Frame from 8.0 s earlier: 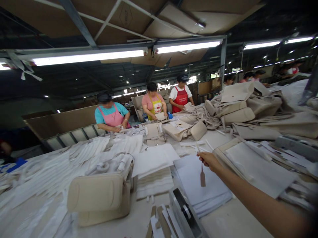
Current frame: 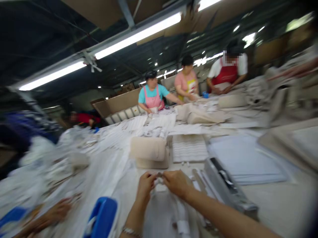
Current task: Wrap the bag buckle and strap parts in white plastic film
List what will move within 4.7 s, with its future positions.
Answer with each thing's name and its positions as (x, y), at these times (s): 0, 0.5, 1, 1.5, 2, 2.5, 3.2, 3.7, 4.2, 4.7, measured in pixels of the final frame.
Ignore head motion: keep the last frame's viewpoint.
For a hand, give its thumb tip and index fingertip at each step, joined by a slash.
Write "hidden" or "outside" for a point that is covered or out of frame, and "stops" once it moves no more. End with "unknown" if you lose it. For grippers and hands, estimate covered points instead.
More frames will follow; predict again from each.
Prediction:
beige tag with thin strap: (160, 177) (158, 178) (157, 180) (155, 181) (157, 185) (162, 188) (160, 189) (163, 189) (163, 190) (160, 185)

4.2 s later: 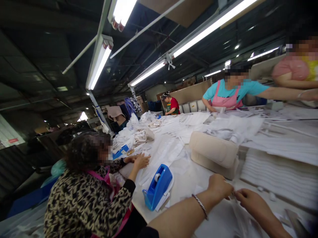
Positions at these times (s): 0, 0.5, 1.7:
beige tag with thin strap: (234, 194) (230, 187) (215, 179)
left hand: (233, 192)/(232, 188) (223, 182)/(221, 183) (200, 166)/(199, 171)

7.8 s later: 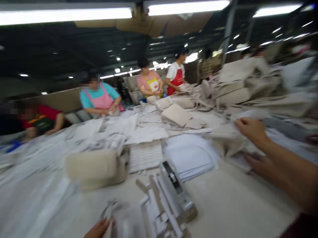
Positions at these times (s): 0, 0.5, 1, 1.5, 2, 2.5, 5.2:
small white plastic film sheet: hidden outside (105, 224) (112, 228) (109, 220) (106, 220) outside
right hand: (237, 122)/(238, 127) outside outside (121, 204)/(126, 209) (114, 202)/(118, 201) unknown

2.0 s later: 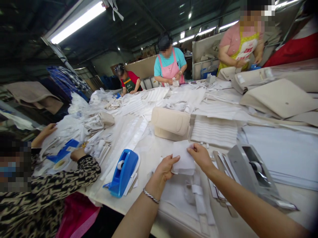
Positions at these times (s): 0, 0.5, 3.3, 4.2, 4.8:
small white plastic film sheet: (183, 157) (183, 156) (177, 169) stops
left hand: (181, 158)/(181, 156) (182, 163)/(181, 154) (177, 161)/(173, 160) (176, 164)/(176, 158) (178, 159)/(176, 160)

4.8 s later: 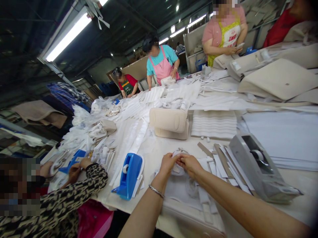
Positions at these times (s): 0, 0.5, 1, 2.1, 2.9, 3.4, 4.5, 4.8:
small white plastic film sheet: (178, 164) (176, 165) (177, 162) (175, 162) (178, 157) (180, 154) (178, 165) (181, 157)
right hand: (180, 160)/(177, 154) (179, 162)/(175, 151) (182, 179)/(178, 174) (178, 155)/(178, 157) unknown

